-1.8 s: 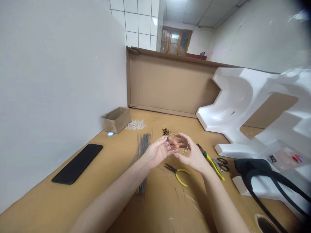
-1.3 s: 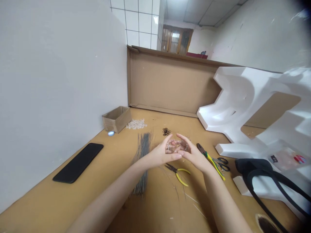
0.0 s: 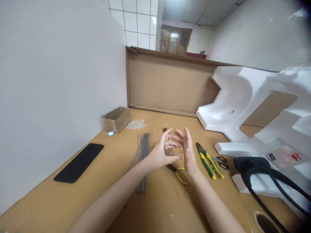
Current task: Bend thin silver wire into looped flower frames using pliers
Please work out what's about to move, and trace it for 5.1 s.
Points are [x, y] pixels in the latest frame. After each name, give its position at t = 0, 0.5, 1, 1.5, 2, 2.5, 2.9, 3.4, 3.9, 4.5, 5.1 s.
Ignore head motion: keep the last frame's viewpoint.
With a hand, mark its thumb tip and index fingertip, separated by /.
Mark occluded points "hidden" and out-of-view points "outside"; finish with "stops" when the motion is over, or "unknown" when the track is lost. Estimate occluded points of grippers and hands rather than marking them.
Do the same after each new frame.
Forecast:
beaded silver wire loop: [175, 146] [165, 166] [163, 178] [163, 178] [166, 178] [167, 175] [167, 178] [167, 183] [166, 185] [161, 195] [164, 194]
left hand: [180, 158]/[172, 130] [170, 176]/[162, 147] [154, 198]/[157, 159] [153, 166]/[156, 168] [157, 173]/[160, 172] [159, 169]/[158, 172] [160, 173]/[158, 176] [157, 172]/[162, 168] [157, 171]/[155, 176] [159, 174]/[158, 178] [158, 175]/[160, 178]
right hand: [188, 148]/[186, 129] [170, 160]/[168, 160] [170, 169]/[167, 172] [172, 168]/[170, 171] [173, 167]/[171, 169] [175, 165]/[174, 168] [173, 167]/[172, 169] [169, 171]/[168, 175] [168, 173]/[168, 178] [166, 179]/[161, 177] [166, 178]/[163, 181]

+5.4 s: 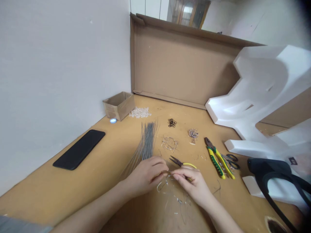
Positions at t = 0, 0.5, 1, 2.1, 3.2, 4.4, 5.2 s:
beaded silver wire loop: [171, 192] [177, 186] [175, 184] [171, 180] [172, 181] [166, 189] [168, 189]
left hand: [165, 173]/[168, 173] [165, 172]/[170, 169] [157, 183]/[171, 156] [177, 201]/[174, 165] [174, 201]/[168, 151] [166, 176]/[164, 179] [169, 174]/[167, 179]
right hand: [175, 175]/[171, 177] [179, 170]/[177, 170] [182, 169]/[179, 170] [171, 199]/[179, 156] [164, 189]/[169, 168] [171, 177]/[163, 175] [171, 176]/[164, 179]

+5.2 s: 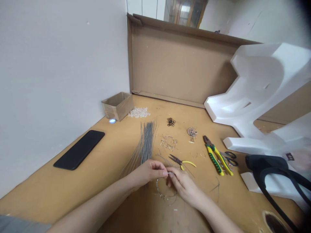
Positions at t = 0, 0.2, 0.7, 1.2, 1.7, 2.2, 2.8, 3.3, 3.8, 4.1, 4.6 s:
beaded silver wire loop: [167, 186] [174, 176] [180, 171] [179, 172] [177, 178] [168, 175] [161, 179] [161, 177] [162, 188] [162, 182] [167, 176]
left hand: [168, 172]/[166, 176] [162, 157]/[162, 161] [171, 173]/[171, 170] [166, 168]/[166, 161] [167, 173]/[177, 167] [161, 156]/[168, 165] [164, 158]/[170, 168] [164, 158]/[168, 166] [169, 164]/[164, 180] [166, 160]/[165, 171] [162, 167]/[161, 163]
right hand: [170, 173]/[164, 176] [176, 164]/[170, 163] [181, 158]/[175, 157] [178, 160]/[173, 158] [177, 160]/[165, 178] [184, 156]/[172, 160] [168, 174]/[165, 169] [167, 176]/[164, 177] [171, 171]/[168, 172] [169, 162]/[168, 165] [174, 156]/[173, 160]

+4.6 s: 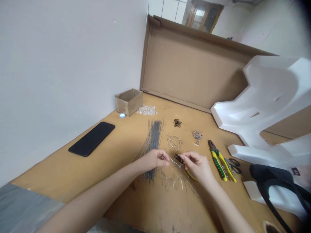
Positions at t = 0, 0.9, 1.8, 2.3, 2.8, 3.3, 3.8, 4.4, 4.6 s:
beaded silver wire loop: [173, 173] [164, 177] [164, 178] [168, 170] [168, 171] [168, 172] [167, 173] [169, 170] [170, 171]
left hand: [170, 165]/[168, 161] [171, 155]/[168, 159] [173, 158]/[169, 162] [171, 158]/[170, 150] [170, 159]/[172, 160] stops
right hand: [182, 155]/[180, 159] [177, 162]/[172, 164] [173, 164]/[172, 167] [178, 157]/[176, 160] [176, 159]/[176, 161] [176, 158]/[176, 161] [176, 159]/[175, 162] [176, 156]/[177, 161] [175, 156]/[177, 160]

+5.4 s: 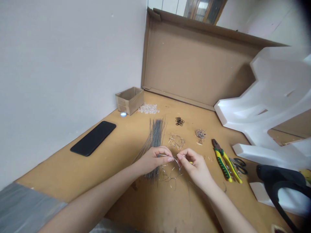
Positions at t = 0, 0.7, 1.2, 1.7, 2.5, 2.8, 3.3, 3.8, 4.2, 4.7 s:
beaded silver wire loop: [171, 171] [167, 179] [170, 168] [173, 171] [174, 175] [175, 180] [178, 185] [178, 189] stops
yellow-handled needle-nose pliers: [189, 162] [189, 162] [189, 162] [189, 162] [189, 162] [189, 162] [193, 168] [196, 188] [194, 193] [194, 193]
left hand: [173, 160]/[173, 161] [174, 166]/[175, 168] [166, 152]/[168, 154] [177, 166]/[180, 167] [181, 174]/[182, 181] [185, 186]/[179, 191] [185, 198]/[176, 194] [184, 198]/[176, 194] [182, 201]/[173, 196] [183, 202]/[171, 195]
right hand: [179, 155]/[179, 160] [179, 164]/[180, 170] [181, 162]/[180, 168] [179, 164]/[178, 172] [198, 183]/[191, 176] [197, 177]/[197, 162] [197, 173]/[192, 165] [210, 204]/[201, 204] [212, 205]/[202, 208] [212, 205]/[201, 208]

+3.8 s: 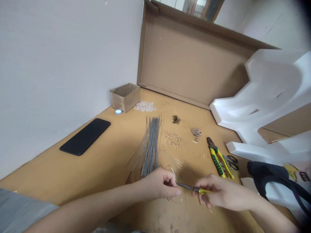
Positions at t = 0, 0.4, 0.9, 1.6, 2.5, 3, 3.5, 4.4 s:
beaded silver wire loop: [175, 186] [174, 189] [174, 188] [174, 189] [172, 193] [170, 194] [170, 197] [175, 194]
yellow-handled needle-nose pliers: [197, 190] [196, 195] [197, 195] [198, 196] [209, 205] [215, 209] [221, 218] [218, 214]
left hand: [181, 195]/[173, 192] [179, 198]/[169, 193] [180, 199]/[168, 192] [181, 201]/[168, 192] [180, 210]/[169, 199] [176, 189]/[169, 199] [177, 195]/[169, 201] [173, 209]/[168, 202]
right hand: [205, 200]/[196, 201] [207, 201]/[198, 205] [207, 201]/[197, 205] [207, 200]/[195, 204] [208, 203]/[197, 207] [209, 205]/[200, 210] [210, 207]/[203, 215] [214, 211]/[207, 217]

